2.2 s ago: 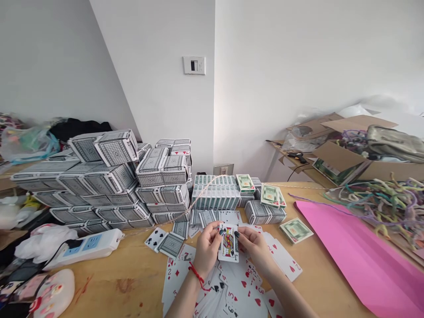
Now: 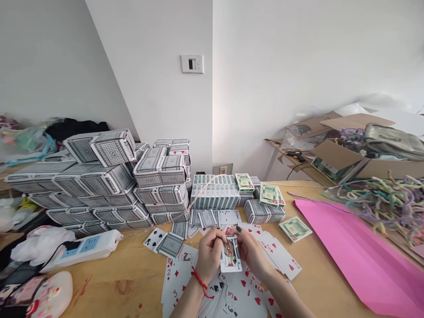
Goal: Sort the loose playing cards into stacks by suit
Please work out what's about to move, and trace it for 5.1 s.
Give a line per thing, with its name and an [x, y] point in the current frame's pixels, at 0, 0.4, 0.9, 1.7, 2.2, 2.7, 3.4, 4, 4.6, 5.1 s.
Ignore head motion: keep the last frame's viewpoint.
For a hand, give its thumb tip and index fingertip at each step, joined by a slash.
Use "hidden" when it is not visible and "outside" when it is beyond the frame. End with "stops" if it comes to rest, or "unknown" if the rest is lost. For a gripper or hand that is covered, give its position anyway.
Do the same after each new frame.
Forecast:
folded jack of spades card piece: [230, 253] [231, 248] [237, 252] [237, 232] [233, 237] [232, 227] [231, 237] [229, 239] [230, 241] [229, 243]
left hand: [221, 241]/[225, 246] [229, 240]/[230, 234] [230, 235]/[229, 248] [232, 242]/[232, 248] [228, 236]/[228, 234] [228, 236]/[225, 242] [223, 231]/[223, 231] [222, 233]/[224, 235] [222, 234]/[225, 238] [220, 237]/[223, 238]

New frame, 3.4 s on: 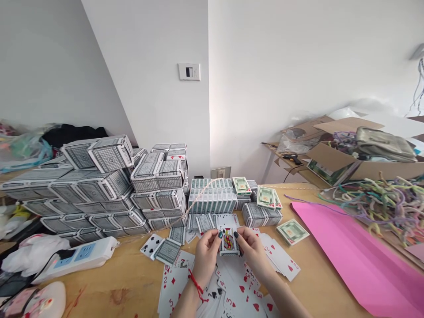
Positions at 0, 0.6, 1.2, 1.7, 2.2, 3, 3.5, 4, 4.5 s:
folded jack of spades card piece: [229, 241] [227, 244] [228, 245] [227, 248] [225, 250] [227, 245] [228, 246] [226, 247] [224, 242]
left hand: [221, 236]/[221, 235] [220, 237]/[222, 240] [220, 238]/[223, 242] [218, 241]/[220, 243] [216, 241]/[218, 245] [226, 244]/[226, 234] [227, 239]/[225, 241] [223, 238]/[225, 245] [218, 233]/[222, 237]
right hand: [238, 233]/[233, 239] [236, 234]/[234, 239] [236, 235]/[234, 237] [235, 239]/[233, 240] [235, 239]/[232, 242] [234, 237]/[231, 244] [236, 241]/[231, 244] [235, 243]/[229, 246] [228, 243]/[229, 241]

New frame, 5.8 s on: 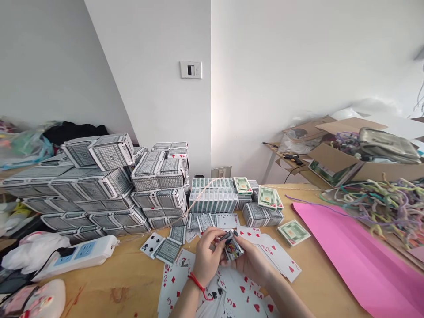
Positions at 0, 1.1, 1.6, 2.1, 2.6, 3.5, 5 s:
left hand: [223, 239]/[227, 236] [231, 255]/[231, 257] [227, 257]/[232, 233] [226, 252]/[230, 230] [226, 251]/[230, 231] [226, 251]/[231, 229] [235, 257]/[238, 240]
right hand: [235, 235]/[225, 242] [237, 232]/[237, 245] [237, 233]/[237, 226] [232, 236]/[235, 225] [231, 238]/[231, 228] [231, 239]/[228, 231] [233, 251]/[238, 218]

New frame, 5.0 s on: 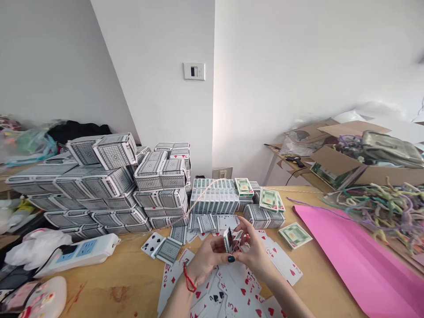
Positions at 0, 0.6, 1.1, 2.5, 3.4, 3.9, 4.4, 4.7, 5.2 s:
folded jack of spades card piece: [231, 240] [234, 238] [232, 238] [230, 241] [228, 237] [228, 239] [222, 241] [224, 242] [216, 239]
left hand: [235, 258]/[239, 242] [237, 255]/[232, 229] [233, 251]/[231, 228] [224, 251]/[229, 230] [220, 247]/[222, 226] [225, 250]/[225, 227] [224, 238]/[222, 239] [217, 234]/[217, 252] [216, 234]/[217, 245]
right hand: [233, 252]/[239, 219] [239, 246]/[240, 219] [235, 249]/[235, 225] [236, 236]/[232, 239] [232, 244]/[229, 232] [234, 238]/[233, 240] [230, 244]/[231, 248] [229, 245]/[229, 249] [240, 232]/[233, 230]

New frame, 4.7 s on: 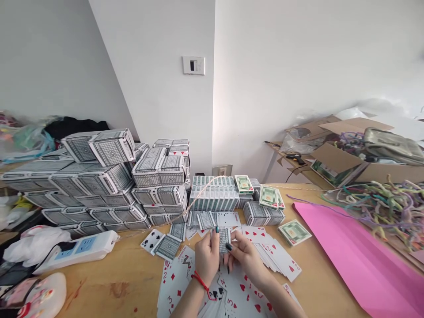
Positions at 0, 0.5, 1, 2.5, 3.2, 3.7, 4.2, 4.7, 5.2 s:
folded jack of spades card piece: [223, 239] [215, 237] [200, 226] hidden hidden hidden hidden hidden hidden
two of hearts card: [255, 232] [255, 232] [254, 234] [233, 233] [234, 228] [231, 230] [227, 226] [240, 230] [240, 234]
three of hearts card: hidden hidden hidden [274, 265] [236, 242] [231, 240] [224, 234] [231, 234] [230, 236]
left hand: [217, 232]/[216, 250] [215, 232]/[216, 243] [201, 224]/[201, 246] [223, 238]/[220, 247] [227, 238]/[223, 245] [225, 234]/[224, 231] [216, 229]/[217, 231] [225, 236]/[226, 234] [223, 234]/[224, 235]
right hand: [228, 242]/[228, 247] [240, 230]/[233, 228] [258, 239]/[257, 233] [273, 271]/[268, 249] [247, 228]/[248, 237] [238, 234]/[237, 240] [232, 238]/[238, 249] [239, 228]/[245, 242] [236, 233]/[242, 244]

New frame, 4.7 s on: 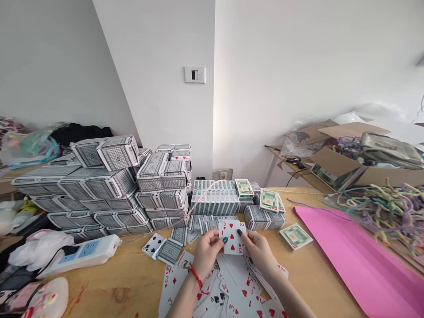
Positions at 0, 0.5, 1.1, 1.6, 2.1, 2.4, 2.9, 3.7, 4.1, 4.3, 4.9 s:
two of hearts card: [241, 233] [242, 237] [241, 238] [242, 240] [243, 238] [242, 239] stops
three of hearts card: [232, 238] [232, 240] [231, 240] [232, 242] [234, 242] [233, 244] [232, 247] stops
left hand: [226, 239]/[227, 238] [224, 238]/[225, 239] [224, 238]/[225, 239] [226, 239]/[227, 240] [221, 238]/[228, 235] [224, 241]/[231, 239] [226, 243]/[233, 242] [224, 237]/[221, 251] [219, 235]/[225, 239] [222, 235]/[226, 246] [223, 237]/[220, 253]

